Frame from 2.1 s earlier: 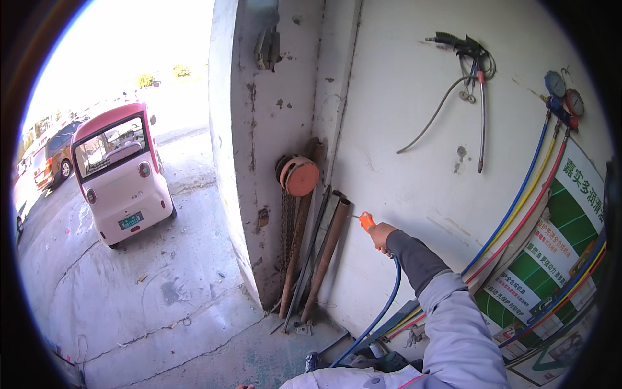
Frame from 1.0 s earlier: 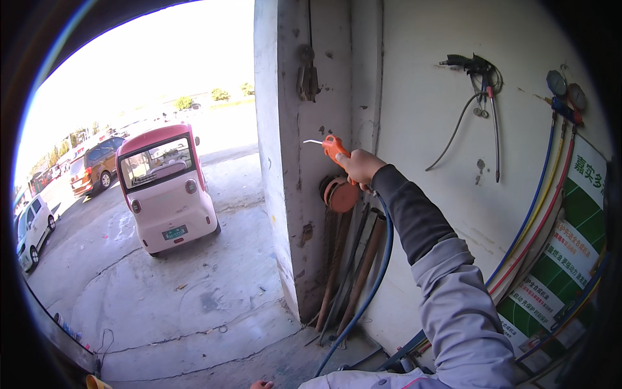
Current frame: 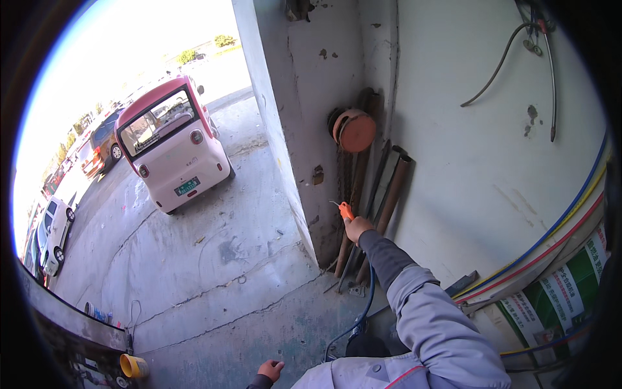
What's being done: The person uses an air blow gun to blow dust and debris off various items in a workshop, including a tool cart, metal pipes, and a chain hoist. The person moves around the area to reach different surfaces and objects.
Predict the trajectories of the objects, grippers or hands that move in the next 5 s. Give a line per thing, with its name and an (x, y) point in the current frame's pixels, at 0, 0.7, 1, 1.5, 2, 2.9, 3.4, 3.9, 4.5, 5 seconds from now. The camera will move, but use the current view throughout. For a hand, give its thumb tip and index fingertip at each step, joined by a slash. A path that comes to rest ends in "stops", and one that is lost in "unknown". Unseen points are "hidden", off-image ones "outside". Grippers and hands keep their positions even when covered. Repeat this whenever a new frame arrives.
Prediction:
orange air blow gun: (347, 212) (358, 232) (355, 244) (420, 64) outside outside hidden hidden outside hidden
blue air hose: (365, 311) (369, 312) (375, 323) (432, 237) (411, 180) (385, 148) (465, 191) (465, 186) (456, 199) (354, 128)
left hand: (283, 363)/(279, 364) (292, 370)/(288, 371) (299, 353)/(295, 355) (293, 340)/(289, 338) (337, 320)/(338, 308) (285, 314)/(280, 309) (267, 332)/(266, 333) (252, 331)/(247, 336) (243, 334)/(239, 346) (226, 342)/(225, 358)
right hand: (347, 216)/(354, 226) (355, 243)/(360, 251) (357, 247)/(365, 255) (423, 78)/(429, 100) outside outside unknown

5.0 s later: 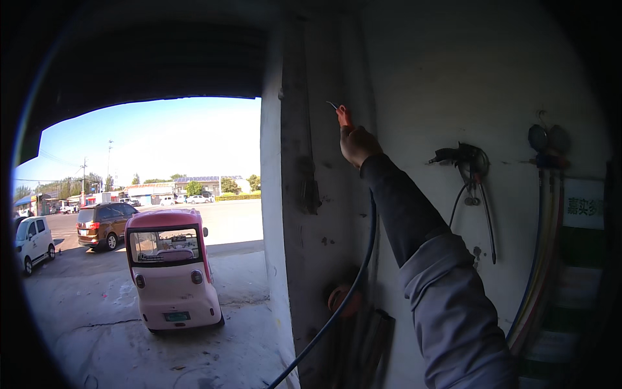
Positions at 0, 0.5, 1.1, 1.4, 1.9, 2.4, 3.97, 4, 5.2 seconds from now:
orange air blow gun: (345, 119) (322, 182) (404, 201) (424, 261) (493, 331) outside hidden hidden hidden
blue air hose: (345, 300) (366, 326) outside outside hidden hidden hidden hidden hidden
right hand: (346, 129)/(355, 142) (326, 172)/(335, 191) (403, 209)/(410, 221) (427, 262)/(434, 280) (492, 337)/(488, 349) outside unknown

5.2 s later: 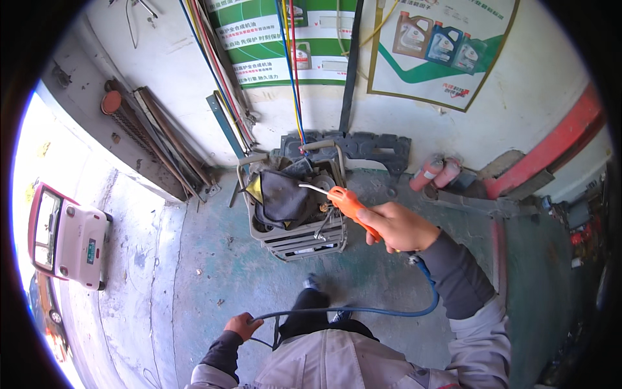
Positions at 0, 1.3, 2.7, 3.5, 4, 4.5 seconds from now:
orange air blow gun: (350, 205) (404, 172) (408, 277) (365, 179) (336, 179) (348, 176)
blue air hose: (350, 309) (398, 231) (383, 334) (369, 263) (370, 235) (371, 245)
left hand: (262, 322)/(250, 325) (363, 321)/(357, 335) outside (325, 379)/outside (338, 368)/(337, 383) (333, 365)/(331, 379)
right hand: (364, 212)/(369, 234) (408, 174)/(406, 182) (407, 274)/(412, 282) (368, 179)/(366, 188) (336, 177)/(338, 187) (350, 175)/(350, 183)

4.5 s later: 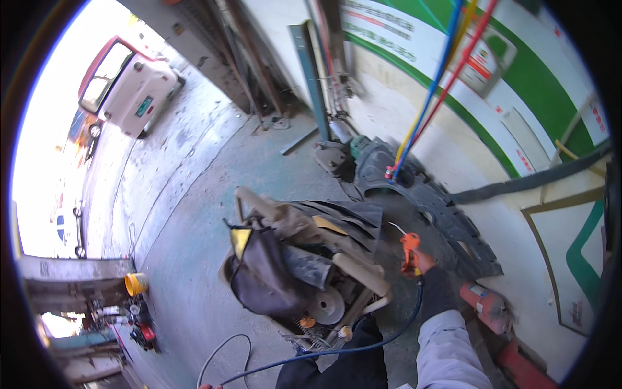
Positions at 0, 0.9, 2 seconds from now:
orange air blow gun: (410, 247) (294, 324) (236, 240)
blue air hose: (340, 352) (217, 332) (177, 265)
left hand: (221, 388)/outside (153, 334)/(153, 343) (122, 295)/(125, 305)
right hand: (414, 249)/(405, 257) (297, 323)/(290, 331) (238, 237)/(234, 247)

